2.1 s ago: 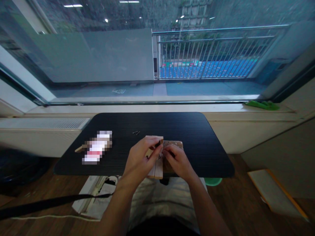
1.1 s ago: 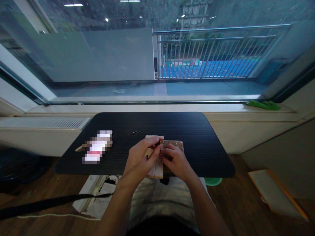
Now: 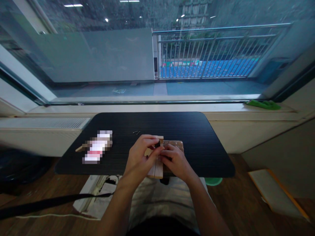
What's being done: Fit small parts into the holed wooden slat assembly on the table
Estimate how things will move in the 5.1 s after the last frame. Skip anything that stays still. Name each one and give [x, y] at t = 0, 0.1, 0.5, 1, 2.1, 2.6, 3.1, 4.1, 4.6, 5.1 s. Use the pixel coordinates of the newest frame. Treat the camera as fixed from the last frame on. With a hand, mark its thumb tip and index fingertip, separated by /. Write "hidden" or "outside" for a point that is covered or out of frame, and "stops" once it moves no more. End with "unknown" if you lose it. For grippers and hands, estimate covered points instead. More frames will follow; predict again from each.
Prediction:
right hand: [159, 155]/[154, 155] [159, 155]/[154, 155] [159, 155]/[155, 155] [163, 151]/[159, 152] [161, 155]/[157, 154] [159, 154]/[154, 155] [159, 154]/[154, 155] [159, 154]/[154, 155] [163, 154]/[158, 151] [165, 152]/[160, 153]

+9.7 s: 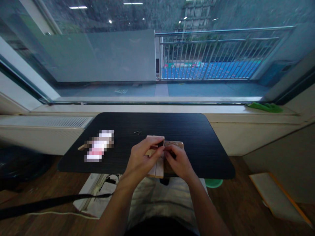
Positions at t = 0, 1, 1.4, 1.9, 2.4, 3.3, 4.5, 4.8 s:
left hand: [162, 147]/[164, 140] [157, 143]/[157, 135] [160, 144]/[160, 138] [162, 143]/[162, 140] [160, 142]/[162, 140] [161, 144]/[164, 142] [163, 147]/[165, 142] [162, 145]/[162, 139]

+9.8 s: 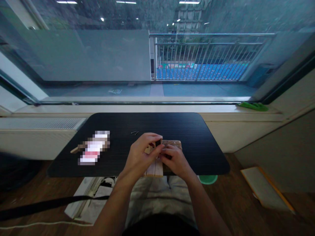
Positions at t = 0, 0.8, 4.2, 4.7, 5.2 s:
small wooden-handled tool: [150, 149] [149, 150] [148, 151] [147, 156] [152, 151]
left hand: [161, 145]/[162, 140] [161, 143]/[163, 139] [155, 148]/[161, 142] [152, 151]/[158, 145] [160, 146]/[165, 141]
right hand: [159, 155]/[155, 154] [164, 151]/[161, 151] unknown

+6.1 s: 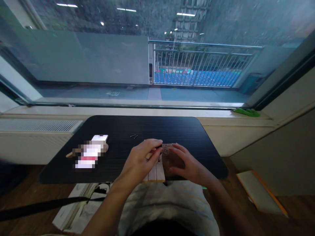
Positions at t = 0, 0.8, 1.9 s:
small wooden-handled tool: [150, 155] [150, 152] [148, 148]
left hand: [160, 149]/[164, 144] [160, 146]/[163, 140] [158, 143]/[161, 137]
right hand: [171, 168]/[167, 148] [159, 151]/[153, 151] [158, 149]/[153, 148]

